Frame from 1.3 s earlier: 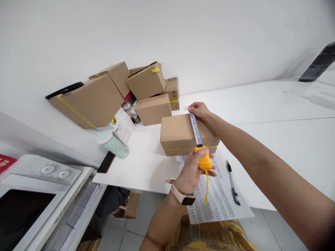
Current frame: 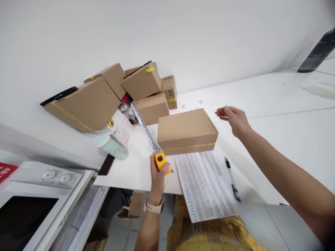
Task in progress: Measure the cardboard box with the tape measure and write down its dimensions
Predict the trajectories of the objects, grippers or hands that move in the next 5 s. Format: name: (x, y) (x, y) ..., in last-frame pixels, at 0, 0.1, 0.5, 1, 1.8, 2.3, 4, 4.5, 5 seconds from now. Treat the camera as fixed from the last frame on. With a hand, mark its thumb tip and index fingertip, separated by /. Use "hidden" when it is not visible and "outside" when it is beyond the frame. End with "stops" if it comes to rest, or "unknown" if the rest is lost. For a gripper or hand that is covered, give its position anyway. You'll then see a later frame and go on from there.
yellow tape measure: (162, 162) (157, 161) (148, 147) (193, 165) (214, 161) (213, 160) (177, 164) stops
black and white pen: (232, 179) (232, 179) (232, 179) (232, 179) (232, 179) (232, 179) (252, 183) (255, 177) (251, 176)
left hand: (169, 162)/(161, 153) (162, 159)/(158, 153) (149, 144)/(151, 137) (196, 156)/(196, 153) (217, 148)/(213, 150) (218, 148)/(213, 150) (243, 221)/(229, 186) (228, 213)/(228, 187) (227, 212)/(227, 186)
right hand: (221, 104)/(217, 112) (222, 119)/(217, 127) (211, 118)/(211, 111) (201, 103)/(197, 101) (185, 111)/(186, 112) (184, 111)/(187, 112) (231, 167)/(223, 167) (224, 172)/(232, 179) (223, 172)/(232, 180)

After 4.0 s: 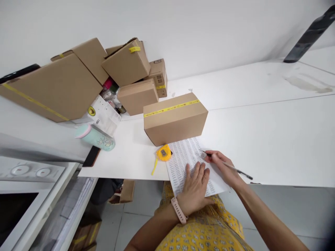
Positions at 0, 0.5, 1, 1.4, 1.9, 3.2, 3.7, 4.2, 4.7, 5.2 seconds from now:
black and white pen: (229, 167) (232, 161) (229, 161) (229, 161) (230, 161) stops
left hand: (219, 198)/(210, 170) (207, 193)/(209, 171) stops
right hand: (212, 153)/(206, 153) (206, 157)/(213, 163) (206, 158)/(213, 165) (206, 159)/(213, 165) (207, 158)/(213, 164) stops

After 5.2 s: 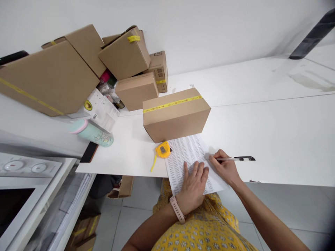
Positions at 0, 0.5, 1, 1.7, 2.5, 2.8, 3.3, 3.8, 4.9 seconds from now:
cardboard box with yellow tape stripe: (176, 115) (176, 115) (176, 115) (176, 115) (176, 115) (179, 118) (182, 128) (182, 127) (179, 131)
yellow tape measure: (163, 150) (163, 150) (163, 150) (178, 160) (144, 143) (133, 133) (136, 130) (133, 128) (130, 137)
black and white pen: (233, 159) (233, 159) (214, 160) (211, 161) stops
printed paper sheet: (194, 163) (193, 163) (192, 178) stops
left hand: (206, 189)/(208, 169) (205, 190)/(208, 169) (184, 164)/(183, 155) (185, 173)/(175, 146) (150, 151)/(149, 135) (136, 135)/(143, 133) (138, 124)/(141, 130) (135, 124)/(143, 126) (133, 138)/(146, 129)
right hand: (209, 155)/(216, 161) (209, 155)/(216, 161) (215, 152)/(207, 147) (190, 151)/(183, 151) (208, 121)/(209, 124) (213, 104)/(215, 113) (205, 108)/(211, 114) (204, 109)/(200, 109) (216, 97)/(217, 96)

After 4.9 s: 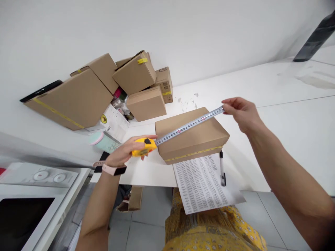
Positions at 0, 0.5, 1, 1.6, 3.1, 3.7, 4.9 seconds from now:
cardboard box with yellow tape stripe: (191, 136) (191, 136) (191, 136) (191, 136) (186, 122) (186, 122) (187, 119)
yellow tape measure: (144, 146) (220, 182) (224, 187) (211, 194) (198, 150) (201, 154) (183, 152)
left hand: (147, 147)/(157, 138) (223, 173)/(216, 164) (225, 175)/(218, 167) (215, 190)/(209, 172) (199, 133)/(203, 141) (201, 139)/(204, 145) (185, 161)/(190, 149)
right hand: (222, 105)/(222, 104) (180, 111)/(181, 110) (181, 117)/(183, 116) (188, 100)/(188, 102) (188, 96)/(185, 96) (187, 99)/(187, 102) (221, 160)/(218, 156)

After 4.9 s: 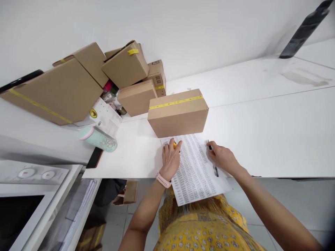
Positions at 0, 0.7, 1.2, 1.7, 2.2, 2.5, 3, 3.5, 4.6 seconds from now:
black and white pen: (213, 160) (232, 166) (231, 158) stops
printed paper sheet: (195, 169) (191, 160) (190, 158) (189, 157) (189, 157) hidden hidden hidden (190, 159)
left hand: (176, 153)/(181, 142) (205, 172)/(197, 153) (199, 167)/(201, 161) stops
right hand: (210, 151)/(207, 148) (212, 154)/(209, 154) (206, 154)/(214, 160) stops

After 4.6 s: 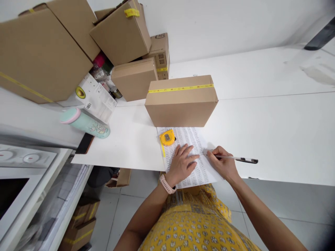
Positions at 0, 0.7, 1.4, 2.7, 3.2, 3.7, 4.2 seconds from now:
cardboard box with yellow tape stripe: (181, 101) (181, 101) (181, 101) (181, 101) (181, 101) (183, 103) (190, 119)
yellow tape measure: (167, 137) (167, 137) (167, 137) (182, 151) (147, 131) (139, 115) (142, 112)
black and white pen: (233, 158) (234, 158) (235, 158) (209, 157) stops
printed paper sheet: (189, 155) (189, 155) (189, 156) (189, 166) stops
left hand: (196, 162)/(199, 156) (195, 162)/(199, 156) (195, 162)/(199, 156) (191, 168)/(184, 136) (149, 139)/(146, 119) (140, 121)/(147, 114) (144, 109)/(146, 114)
right hand: (208, 152)/(214, 158) (208, 151)/(214, 158) (208, 151)/(214, 158) (193, 146)/(189, 146) (226, 121)/(223, 123) (224, 97)/(222, 103) (221, 98)/(224, 106)

